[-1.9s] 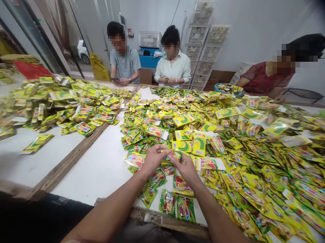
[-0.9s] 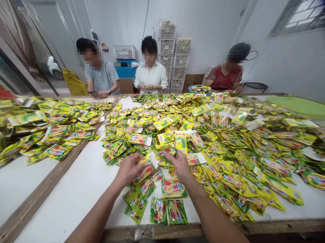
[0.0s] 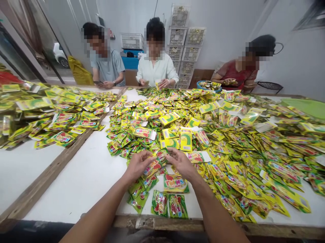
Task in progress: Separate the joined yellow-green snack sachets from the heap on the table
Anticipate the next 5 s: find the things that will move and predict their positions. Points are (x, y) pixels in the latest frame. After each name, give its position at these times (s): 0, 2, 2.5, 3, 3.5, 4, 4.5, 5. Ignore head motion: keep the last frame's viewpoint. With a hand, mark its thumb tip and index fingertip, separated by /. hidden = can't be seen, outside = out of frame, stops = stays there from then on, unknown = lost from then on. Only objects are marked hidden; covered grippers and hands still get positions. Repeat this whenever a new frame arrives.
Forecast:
yellow snack carton: (170, 144) (170, 144) (171, 155) (161, 156) (151, 158) (150, 154) (152, 164) (143, 156)
yellow snack sachet: hidden hidden hidden (177, 168) (174, 163) (169, 154) (161, 156) hidden
left hand: (156, 158)/(154, 159) (157, 168)/(154, 167) (144, 148)/(136, 131) unknown
right hand: (163, 155)/(162, 154) (152, 161)/(151, 157) (174, 164)/(173, 150) (185, 175)/(176, 166) (176, 165)/(181, 168) (168, 152)/(174, 157) (161, 158)/(168, 162) (157, 164)/(166, 167)

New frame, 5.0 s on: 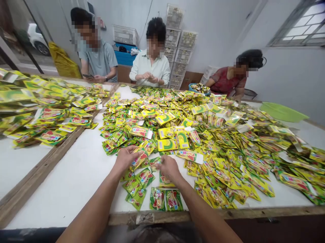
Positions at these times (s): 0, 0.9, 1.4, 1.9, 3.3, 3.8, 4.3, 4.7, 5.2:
yellow snack carton: (141, 155) (145, 159) (145, 165) hidden hidden hidden hidden hidden hidden
yellow snack carton: (167, 180) (167, 180) (167, 180) (169, 164) (161, 180) (155, 173) (156, 176) (154, 176) (150, 180)
green snack sachet: (174, 200) (174, 200) (174, 200) (174, 200) (174, 174) (166, 166) hidden hidden hidden
green snack sachet: (155, 163) (153, 151) hidden hidden hidden hidden hidden hidden hidden
yellow snack sachet: hidden hidden hidden hidden hidden (186, 160) (168, 168) (166, 166) hidden
left hand: (145, 152)/(141, 150) (152, 156)/(151, 152) (149, 156)/(147, 152) (141, 152)/(134, 163) (167, 171)/(165, 173) (161, 164)/(158, 167) (162, 168)/(160, 169) (162, 170)/(161, 166) (161, 171)/(162, 168)
right hand: (155, 162)/(163, 165) (156, 153)/(155, 154) (155, 161)/(153, 158) (164, 172)/(169, 162) (181, 173)/(179, 173) (186, 160)/(183, 160) (171, 163)/(167, 163) (166, 165)/(168, 162) (154, 173)/(157, 160)

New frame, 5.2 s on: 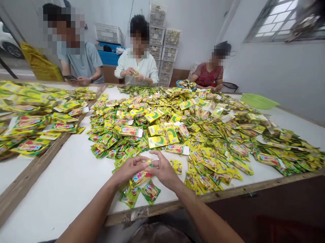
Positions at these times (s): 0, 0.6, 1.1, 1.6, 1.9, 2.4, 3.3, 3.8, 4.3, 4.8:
yellow snack carton: (176, 149) (165, 156) (149, 155) (142, 169) (140, 172) (138, 166) (139, 170) (140, 169) (136, 172) hidden
green snack sachet: (151, 192) (151, 192) (151, 192) (151, 192) (151, 192) (151, 191) (152, 159) (149, 160) hidden hidden
yellow snack sachet: (176, 166) (176, 166) (176, 166) (157, 160) (150, 162) hidden hidden hidden hidden hidden
left hand: (150, 165)/(153, 163) (139, 149)/(135, 145) (150, 159)/(151, 154) (147, 165)/(149, 160) (144, 169)/(148, 166) (140, 162)/(142, 157) (142, 163)/(145, 159) (146, 166)/(148, 157) (144, 167)/(146, 161) unknown
right hand: (145, 168)/(147, 156) (170, 159)/(167, 155) (172, 163)/(174, 161) (155, 161)/(154, 159) (151, 166)/(151, 163) (152, 189)/(149, 180) (150, 161)/(159, 161) (151, 158)/(150, 162) (141, 159)/(140, 165) (168, 144)/(174, 135)

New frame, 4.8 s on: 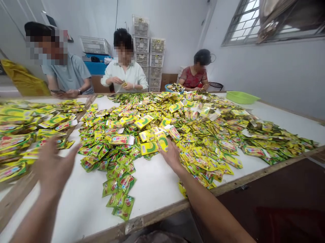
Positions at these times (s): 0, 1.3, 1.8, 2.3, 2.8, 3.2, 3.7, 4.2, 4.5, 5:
yellow snack carton: (162, 142) (142, 176) (141, 171) (141, 168) (143, 173) (141, 171) (141, 171) (140, 172) (138, 173) (135, 171)
yellow snack sachet: hidden (160, 154) (164, 151) (163, 147) (155, 157) (151, 161) hidden hidden hidden hidden
right hand: (160, 148)/(166, 139) (154, 159)/(152, 155) (158, 155)/(157, 155) (158, 153)/(159, 150) (153, 160)/(152, 159) (154, 154)/(154, 152) (150, 164)/(153, 162) (151, 160)/(154, 162) (147, 164)/(146, 166) (139, 166)/(136, 164)

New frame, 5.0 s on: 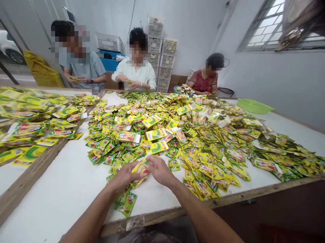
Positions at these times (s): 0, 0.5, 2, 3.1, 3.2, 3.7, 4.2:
yellow snack carton: (158, 147) (150, 150) (146, 172) (143, 167) (142, 167) (135, 163) (137, 168)
green snack sachet: (174, 165) (174, 165) (174, 165) (174, 165) (174, 165) (174, 165) (162, 165)
left hand: (148, 174)/(149, 169) (126, 155)/(115, 136) (150, 169)/(151, 168) (145, 164)/(144, 159) (145, 163)/(144, 158) (138, 159)/(135, 154) (140, 162)/(140, 157)
right hand: (145, 166)/(142, 163) (163, 155)/(154, 150) (154, 166)/(158, 167) (162, 156)/(156, 155) (163, 156)/(158, 155) (155, 164)/(150, 162) (161, 166)/(157, 163)

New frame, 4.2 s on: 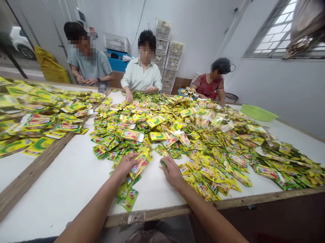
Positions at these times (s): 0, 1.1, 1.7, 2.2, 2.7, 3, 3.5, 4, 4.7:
yellow snack carton: (140, 164) hidden (147, 163) (147, 163) (147, 163) (147, 163) (147, 163) (146, 167) (145, 168)
green snack sachet: (164, 163) (164, 167) (161, 171) (165, 174) (163, 175) (161, 177) (165, 179) (156, 160) (157, 156)
right hand: (163, 165)/(159, 162) (166, 168)/(163, 168) (162, 169)/(161, 169) (165, 173)/(163, 176) (162, 177)/(167, 187) (159, 177)/(164, 187) (161, 174)/(160, 178) (150, 158)/(155, 161) (151, 157)/(154, 158)

